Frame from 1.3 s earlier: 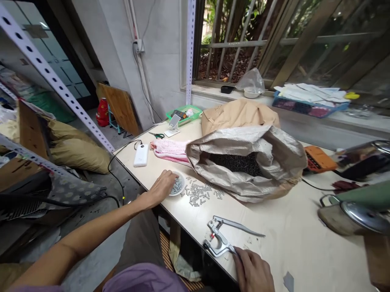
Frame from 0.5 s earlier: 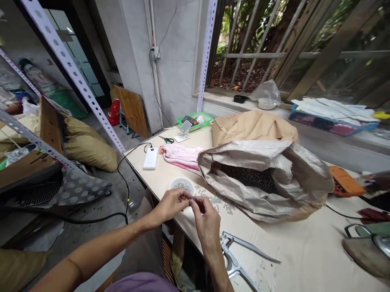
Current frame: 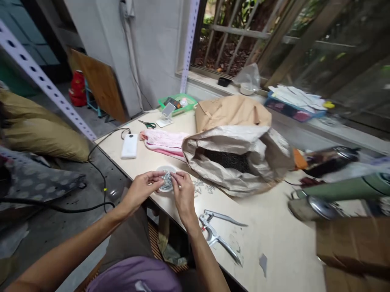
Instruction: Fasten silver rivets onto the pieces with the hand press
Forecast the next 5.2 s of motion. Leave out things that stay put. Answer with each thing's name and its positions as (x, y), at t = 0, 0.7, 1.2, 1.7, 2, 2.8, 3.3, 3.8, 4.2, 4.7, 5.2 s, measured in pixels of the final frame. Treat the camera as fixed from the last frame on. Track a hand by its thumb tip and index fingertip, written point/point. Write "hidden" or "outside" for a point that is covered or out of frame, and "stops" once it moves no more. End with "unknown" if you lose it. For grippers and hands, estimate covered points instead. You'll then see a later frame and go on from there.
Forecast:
silver hand press pliers: (218, 232) (219, 235) (219, 236) (218, 235) (217, 235) (217, 234) (213, 234) (214, 236) (223, 245) stops
small silver rivet: (165, 177) (203, 229) (200, 229) (201, 230) (204, 230) (202, 230) (202, 233) (201, 232) hidden hidden hidden
left hand: (168, 182)/(166, 177) (201, 231)/(199, 231) (197, 232)/(196, 231) (199, 233)/(196, 235) (201, 235)/(197, 237) (200, 238)/(196, 238) (199, 237)/(197, 238) (198, 236)/(194, 238) (220, 253)/(227, 235) (220, 253)/(221, 240) (216, 254)/(226, 238)
right hand: (176, 178)/(172, 175) (228, 251)/(226, 236) (228, 254)/(225, 241) (226, 253)/(225, 240) (229, 253)/(222, 241) (229, 255)/(222, 241) (219, 249)/(227, 218) (223, 248)/(228, 228) (226, 248)/(228, 232) (230, 255)/(231, 252) (226, 256)/(233, 244)

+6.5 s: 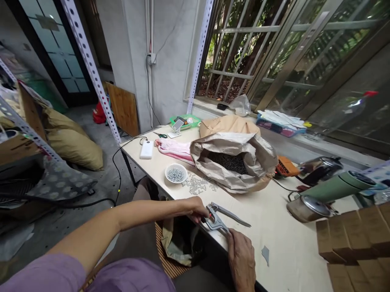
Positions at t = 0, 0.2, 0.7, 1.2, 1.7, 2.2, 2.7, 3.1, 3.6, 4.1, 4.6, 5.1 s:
left hand: (210, 219)/(205, 221) (203, 206)/(203, 207) (181, 168)/(182, 171) (177, 171)/(178, 174) (203, 201)/(204, 203) (207, 217)/(207, 220) (205, 219)/(203, 221) stops
right hand: (228, 235)/(227, 229) (231, 238)/(229, 229) (232, 236)/(232, 228) (230, 235)/(231, 230) (226, 233)/(225, 226) (230, 238)/(226, 223) (229, 241)/(226, 224) (227, 238)/(222, 225) (226, 233)/(222, 231) (219, 231)/(212, 218) (214, 229)/(205, 218) (215, 219)/(216, 207)

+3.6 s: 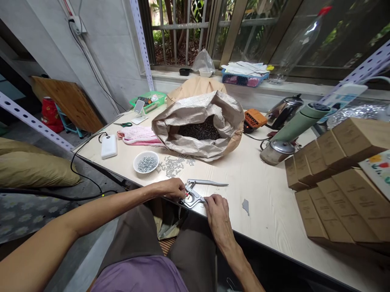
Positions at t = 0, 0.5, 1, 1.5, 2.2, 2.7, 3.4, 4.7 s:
right hand: (207, 202)/(204, 200) (201, 203)/(192, 193) (195, 203)/(185, 195) (195, 192)/(195, 180) (192, 193)/(191, 181) (202, 201)/(199, 194) (204, 203)/(200, 198) (205, 207)/(200, 195)

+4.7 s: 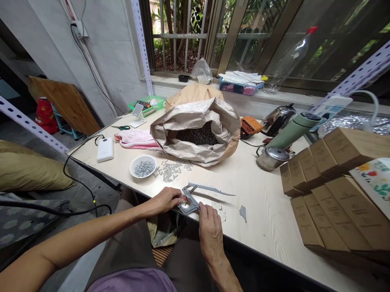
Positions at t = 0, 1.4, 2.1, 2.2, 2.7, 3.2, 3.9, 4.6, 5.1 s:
silver hand press pliers: (197, 201) (196, 202) (204, 205) (205, 204) (210, 208) (210, 208) (207, 207) (198, 202) (201, 198)
left hand: (181, 200)/(179, 204) (181, 201)/(176, 204) (200, 212)/(202, 205) (200, 212)/(203, 204) (208, 217)/(208, 202) (207, 217)/(208, 205) (207, 215)/(209, 203) (180, 207)/(178, 204) (175, 194)/(177, 197)
right hand: (201, 214)/(197, 202) (205, 213)/(209, 193) (207, 213)/(208, 206) (208, 215)/(208, 202) (211, 215)/(213, 205) (214, 220)/(211, 205) (215, 215)/(212, 205) (215, 199)/(211, 190) (225, 194)/(222, 191)

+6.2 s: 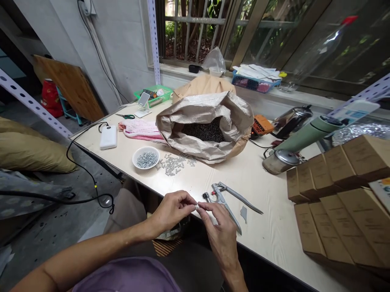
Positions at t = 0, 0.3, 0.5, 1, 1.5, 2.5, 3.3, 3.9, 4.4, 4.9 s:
silver hand press pliers: (227, 202) (227, 202) (227, 202) (227, 202) (224, 203) (205, 192) (202, 195) stops
small silver rivet: hidden hidden hidden hidden hidden (195, 192) (190, 194) (189, 196) (188, 199) (187, 201)
left hand: (195, 206)/(196, 206) (198, 211)/(198, 212) (196, 210)/(197, 211) (147, 162)/(149, 163) (149, 159)/(149, 163) (194, 192)/(195, 194) (190, 193)/(187, 195) (188, 199)/(184, 200) (186, 202)/(182, 203) (186, 203)/(180, 203)
right hand: (200, 209)/(198, 207) (204, 212)/(200, 212) (201, 211)/(198, 212) (176, 155)/(180, 145) (225, 211)/(227, 203) (194, 196)/(191, 195) (212, 204)/(215, 193) (213, 209)/(210, 202) (213, 209)/(209, 206) (211, 211)/(212, 198)

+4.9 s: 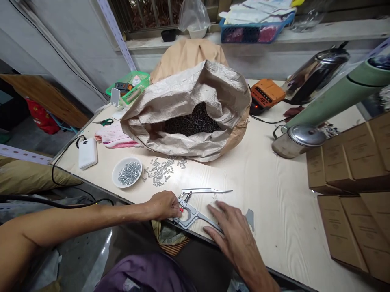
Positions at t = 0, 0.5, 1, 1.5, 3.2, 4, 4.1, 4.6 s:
silver hand press pliers: (197, 208) (197, 212) (211, 215) (210, 218) hidden (209, 204) stops
left hand: (179, 215)/(172, 217) (180, 216)/(173, 217) (206, 227)/(213, 204) (208, 223)/(207, 215) (139, 170)/(142, 171) (189, 203)/(188, 206) (189, 202)/(187, 206) (188, 205)/(185, 211)
right hand: (208, 222)/(209, 205) (212, 218)/(213, 196) (216, 226)/(214, 202) (221, 224)/(216, 219) unknown

